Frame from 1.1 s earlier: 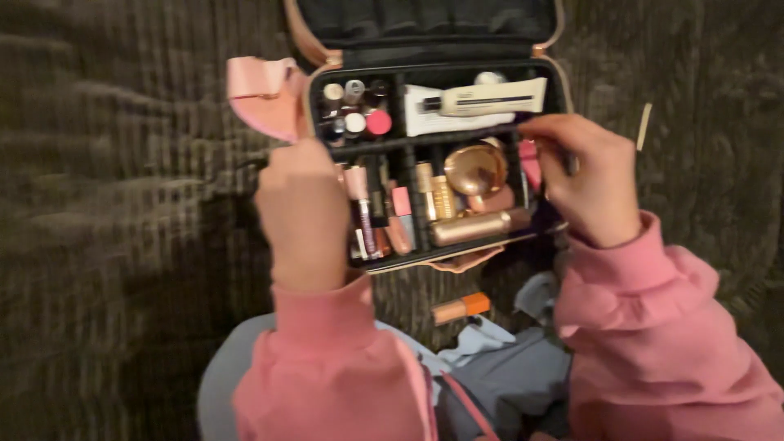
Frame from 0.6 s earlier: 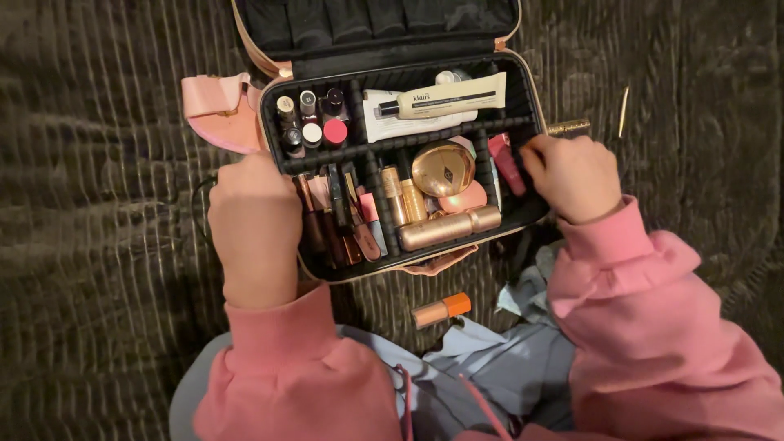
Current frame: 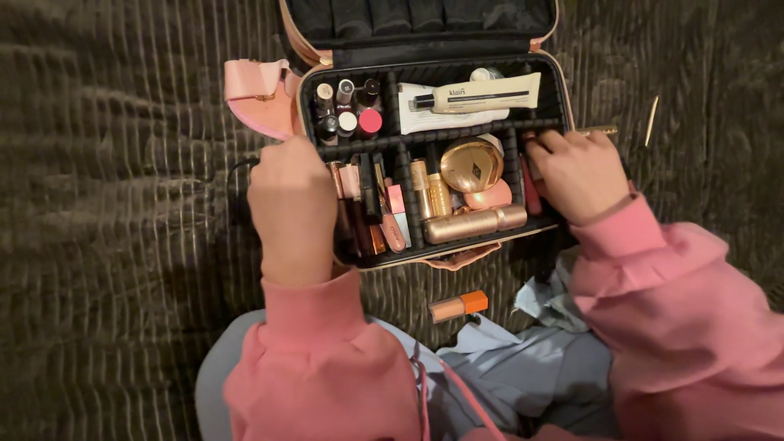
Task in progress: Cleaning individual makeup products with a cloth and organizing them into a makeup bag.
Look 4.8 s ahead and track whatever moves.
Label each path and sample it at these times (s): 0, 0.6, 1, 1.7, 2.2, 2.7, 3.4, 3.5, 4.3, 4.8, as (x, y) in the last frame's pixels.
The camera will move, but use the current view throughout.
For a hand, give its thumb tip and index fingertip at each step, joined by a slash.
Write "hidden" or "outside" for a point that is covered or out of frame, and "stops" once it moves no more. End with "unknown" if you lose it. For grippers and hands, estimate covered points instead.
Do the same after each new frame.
pink makeup bag with black compartments: (429, 157) (437, 156) (444, 155) (444, 153) (436, 153) (424, 157) (420, 158) (419, 154) (395, 152) (391, 145)
dark red lip gloss with white cap: hidden (459, 111) (389, 120) stops
thin black strap: hidden hidden hidden hidden hidden hidden (540, 246) (540, 246) (514, 220) (523, 210)
left hand: (297, 146)/(300, 171) (299, 176)/(312, 174) (306, 170)/(313, 172) (305, 168)/(315, 173) (303, 160)/(311, 176) (369, 142)/(292, 135) (364, 140)/(287, 130) (365, 140)/(289, 129) (370, 145)/(302, 146) (373, 149)/(307, 143)
right hand: (541, 163)/(536, 153) (494, 126)/(483, 102) (397, 119)/(388, 97) (373, 120)/(376, 111) (577, 159)/(570, 148) (536, 195)/(541, 174) (528, 194)/(556, 177) (530, 199)/(556, 176) (560, 235)/(559, 218) (585, 215)/(587, 200)

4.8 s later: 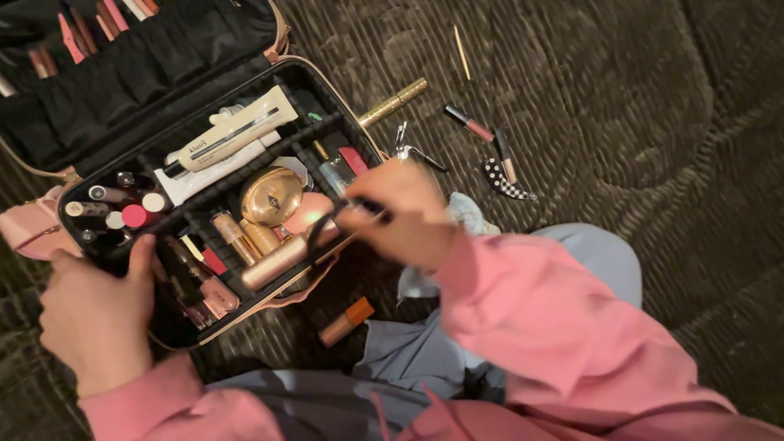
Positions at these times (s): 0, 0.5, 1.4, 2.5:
slim gold mascara tube: (392, 104) (395, 98) (362, 250) (333, 310)
light blue cloth: (456, 227) (456, 227) (407, 274) (353, 330)
thin black strap: (333, 218) (471, 83) stops
left hand: (146, 236)/(71, 265) (356, 126)/(365, 109) (356, 271)/(364, 305) (313, 336)/(326, 329)
right hand: (349, 213)/(346, 197) (519, 141)/(512, 135) (405, 264)/(389, 254) (356, 319)/(364, 300)

